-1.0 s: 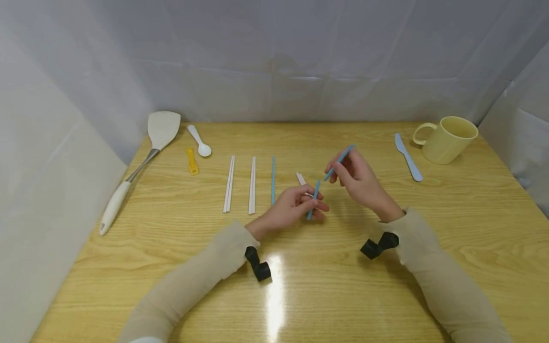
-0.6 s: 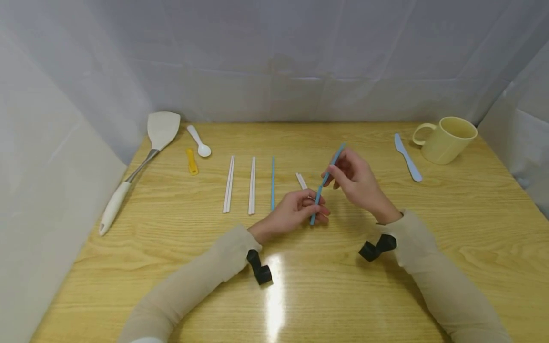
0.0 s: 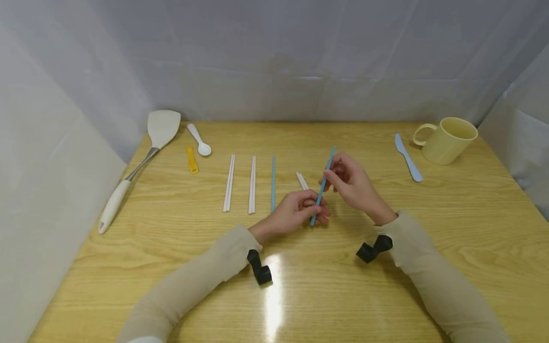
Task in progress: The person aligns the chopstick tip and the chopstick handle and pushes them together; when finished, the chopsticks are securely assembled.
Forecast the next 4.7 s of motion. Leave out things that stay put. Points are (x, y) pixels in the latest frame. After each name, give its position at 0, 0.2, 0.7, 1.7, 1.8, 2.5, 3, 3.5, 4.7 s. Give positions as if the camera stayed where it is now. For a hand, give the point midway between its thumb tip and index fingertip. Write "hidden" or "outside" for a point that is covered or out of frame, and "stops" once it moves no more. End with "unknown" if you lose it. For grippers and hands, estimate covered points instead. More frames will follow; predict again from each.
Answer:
blue chopstick handle: (317, 208) (317, 207) (321, 220) (298, 209) (295, 208) (284, 200) (282, 199) (282, 200) (273, 200)
blue chopstick tip: (329, 167) (328, 167) (324, 176) (301, 170) (296, 170) (283, 165) (282, 166) (284, 172) (275, 169)
white chopstick tip: hidden hidden hidden (366, 198) (366, 198) (366, 198) (364, 197) (365, 197) (363, 179)
left hand: (315, 206) (315, 204) (319, 208) (297, 199) (295, 198) (282, 192) (281, 190) (280, 193) (273, 192)
right hand: (317, 172) (317, 172) (315, 179) (339, 171) (345, 173) (354, 181) (351, 191) (352, 193) (351, 183)

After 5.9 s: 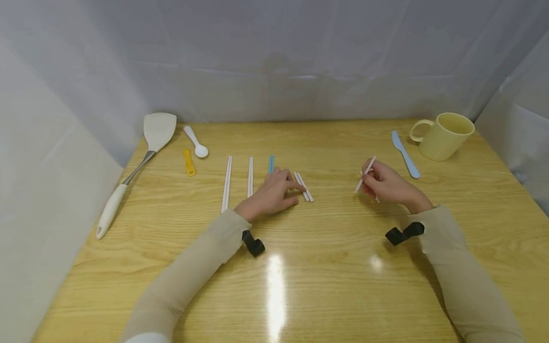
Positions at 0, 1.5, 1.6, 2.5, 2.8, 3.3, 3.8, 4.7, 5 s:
white chopstick handle: (302, 188) (291, 192) (291, 192) (303, 182) (314, 187) (319, 193) (320, 207) (322, 213) (323, 213)
white chopstick tip: (365, 175) (363, 177) (364, 176) (362, 177) (362, 175) (354, 169) (350, 167) (344, 173) (342, 174)
left hand: (295, 195) (284, 206) (283, 206) (288, 195) (298, 199) (306, 201) (312, 215) stops
right hand: (352, 177) (350, 178) (350, 178) (349, 178) (347, 175) (342, 170) (338, 169) (331, 176) (330, 177)

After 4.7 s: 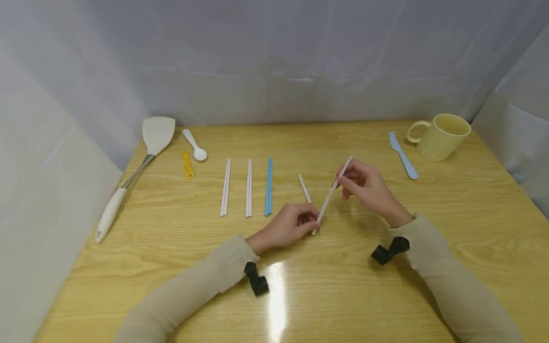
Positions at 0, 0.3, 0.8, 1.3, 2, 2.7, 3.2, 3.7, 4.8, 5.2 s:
white chopstick handle: (321, 214) (321, 215) (321, 211) (320, 212) (316, 234) (300, 217) (294, 208) (289, 206) (284, 205) (282, 203)
white chopstick tip: (341, 174) (340, 176) (339, 178) (336, 178) (320, 191) (306, 175) (294, 168) (287, 170) (284, 175) (284, 174)
white chopstick tip: (370, 197) (370, 197) (370, 197) (370, 197) (370, 197) (370, 197) (370, 197) (370, 197) (361, 188) (359, 189)
left hand: (312, 222) (313, 220) (313, 220) (315, 221) (319, 221) (304, 203) (294, 195) (289, 193) (284, 194) (283, 191)
right hand: (329, 177) (328, 179) (326, 182) (325, 184) (313, 194) (335, 176) (347, 175) (352, 175) (353, 184) (354, 187)

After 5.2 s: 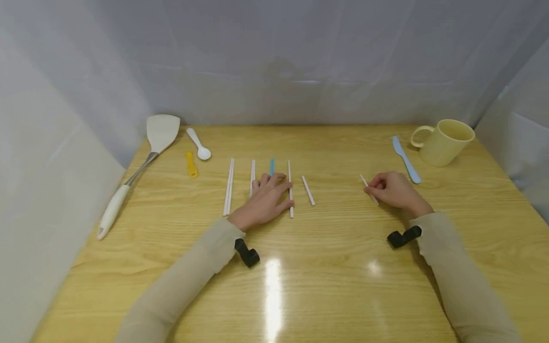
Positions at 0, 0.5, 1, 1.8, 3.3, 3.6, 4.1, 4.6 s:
white chopstick handle: (308, 191) (308, 191) (310, 194) (318, 195) (325, 205) (325, 208) (328, 214) (329, 215)
white chopstick tip: (370, 190) (369, 189) (369, 190) (369, 189) (354, 180) (353, 176) (352, 175) (350, 178)
left hand: (286, 192) (297, 190) (306, 192) (310, 193) (318, 203) (321, 200) (324, 207) (326, 210)
right hand: (357, 190) (358, 189) (358, 189) (359, 188) (341, 176) (340, 175) (341, 174) (336, 180)

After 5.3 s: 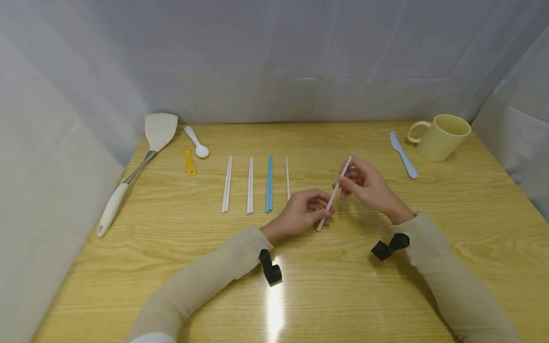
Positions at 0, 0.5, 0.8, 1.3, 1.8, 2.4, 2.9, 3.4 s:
white chopstick handle: (326, 212) (331, 224) (331, 226) (325, 220) (307, 202) (298, 196) (296, 199) (293, 199)
white chopstick tip: (342, 174) (336, 182) (335, 183) (330, 178) (310, 163) (296, 160) (294, 170) (290, 170)
left hand: (322, 206) (328, 210) (329, 212) (323, 208) (304, 190) (294, 185) (292, 188) (289, 189)
right hand: (330, 178) (325, 182) (325, 183) (327, 179) (334, 171) (361, 153) (383, 147) (382, 153)

